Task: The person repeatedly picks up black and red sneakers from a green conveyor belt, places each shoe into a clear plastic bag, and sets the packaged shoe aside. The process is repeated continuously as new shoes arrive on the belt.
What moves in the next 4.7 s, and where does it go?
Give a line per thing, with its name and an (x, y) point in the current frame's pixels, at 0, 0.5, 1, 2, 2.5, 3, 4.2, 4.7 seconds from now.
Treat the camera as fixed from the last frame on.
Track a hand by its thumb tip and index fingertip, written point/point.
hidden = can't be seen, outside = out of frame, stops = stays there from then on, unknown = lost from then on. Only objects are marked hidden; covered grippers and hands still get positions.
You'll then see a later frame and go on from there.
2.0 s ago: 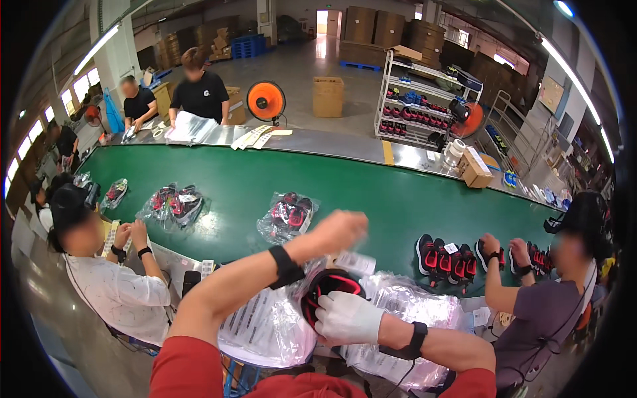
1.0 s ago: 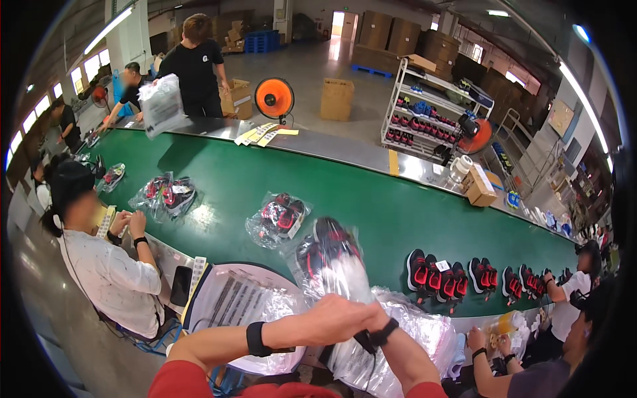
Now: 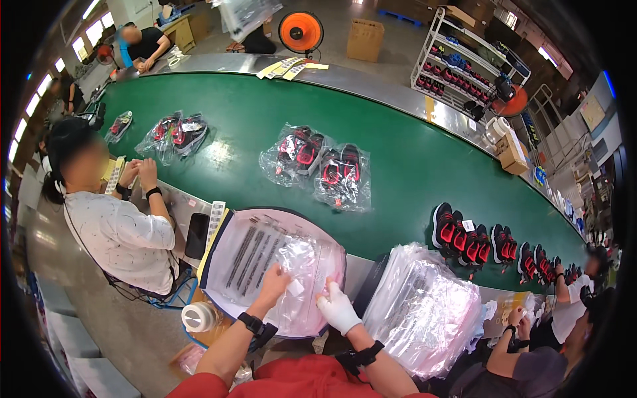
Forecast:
clear plastic bag: (304, 274) (312, 275) (314, 279) (306, 276) (309, 279) (308, 282) (298, 276) (288, 274)
left hand: (291, 278)/(287, 272) (316, 287)/(308, 271) (311, 290)/(295, 271) (282, 284)/(274, 271) (306, 287)/(298, 276) (300, 282)/(301, 272) (296, 285)/(295, 283) (270, 271)/(273, 271)
right hand: (319, 297)/(329, 283) (315, 288)/(331, 272) (342, 287)/(335, 276) (337, 289)/(332, 278) (331, 289)/(324, 275) (334, 287)/(327, 276) (321, 290)/(316, 277) (311, 283)/(315, 265)

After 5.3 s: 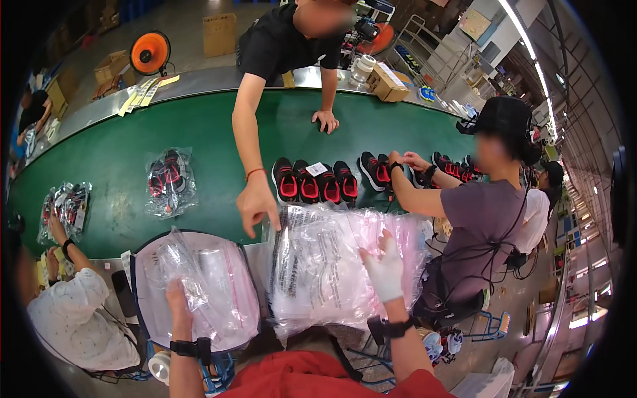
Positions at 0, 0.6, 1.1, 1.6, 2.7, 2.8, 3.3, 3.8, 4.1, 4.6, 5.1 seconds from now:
clear plastic bag: (189, 274) (186, 283) (262, 268) (273, 265) (237, 306) (236, 304) (222, 299) (228, 288) (168, 301) (174, 290) (252, 254)
stack of clear plastic bags: (343, 267) (341, 263) (339, 258) (358, 261) (372, 264) (370, 263) (375, 254) stops
left hand: (177, 281)/(179, 277) (164, 288)/(161, 281) (259, 264)/(259, 266) (313, 273)/(311, 266) (234, 313)/(231, 309) (235, 313)/(231, 309) (216, 298)/(215, 292) (211, 279)/(205, 272) (146, 289)/(147, 281) (148, 276)/(143, 264) (211, 222)/(210, 221)
right hand: (363, 251)/(387, 230) (368, 254)/(372, 247) (372, 256)/(378, 234) (394, 259)/(414, 237) (343, 270)/(350, 245) (343, 271)/(349, 245) (362, 270)/(365, 248) (294, 248)/(299, 231) (265, 285)/(268, 268) (299, 280)/(295, 257) (319, 231)/(319, 236)

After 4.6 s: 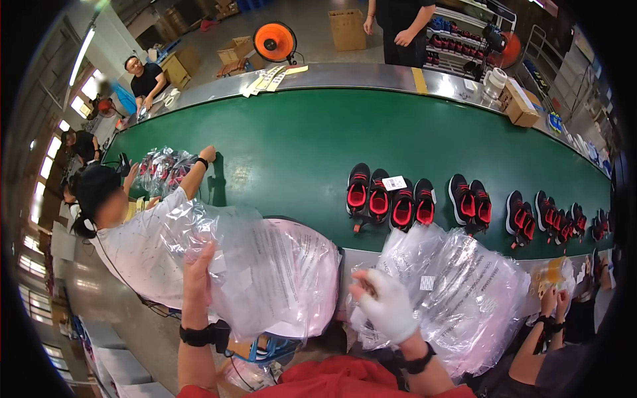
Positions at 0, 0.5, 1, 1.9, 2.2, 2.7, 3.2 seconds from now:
clear plastic bag: (234, 264) (317, 263) (348, 235) (379, 211) (353, 197) (316, 225) (251, 234)
left hand: (215, 246)/(215, 235) (281, 220)/(283, 218) (364, 257)/(360, 231) (348, 227)/(345, 206) (369, 232)/(373, 218) (278, 224)/(274, 210) (203, 193)/(200, 182)
right hand: (348, 298)/(357, 274) (388, 258)/(386, 262) (384, 253)/(366, 245) (499, 265)/(503, 252) (375, 263)/(374, 253) (347, 231)/(349, 225) (330, 190)/(336, 178)

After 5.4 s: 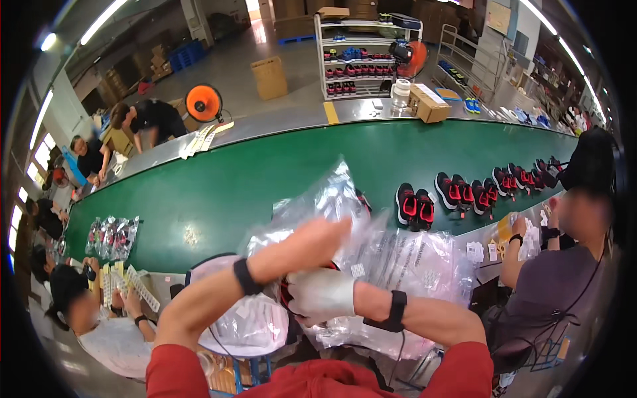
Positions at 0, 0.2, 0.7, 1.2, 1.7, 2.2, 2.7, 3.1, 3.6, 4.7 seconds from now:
pair of black and red sneakers: (304, 284) (317, 255) (253, 197) (221, 228) stops
clear plastic bag: (314, 219) (312, 262) (253, 215) (222, 223) stops
pair of black and red sneakers: (356, 205) (356, 205) (356, 205) (356, 205) (356, 205) (356, 205) (356, 205) (356, 205) (260, 228) (302, 256)
clear plastic bag: hidden hidden (256, 299) (248, 275) (278, 259) (285, 275) (294, 285) (216, 271) (206, 273) (261, 192)
left hand: (334, 241)/(339, 228) (300, 289)/(313, 275) (257, 268)/(251, 264) (225, 226)/(235, 231) (264, 235)/(274, 235) (228, 247)/(232, 244) (324, 334)/(331, 328) (186, 239)/(185, 244) (163, 259)/(163, 260) (307, 214)/(304, 217)
right hand: (303, 317)/(307, 306) (312, 293)/(315, 284) (248, 225)/(252, 212) (251, 247)/(259, 253) (298, 250)/(310, 252) (335, 256)/(346, 251) (294, 262)/(290, 249) (228, 278)/(221, 271) (255, 259)/(262, 252) (296, 294)/(306, 281)

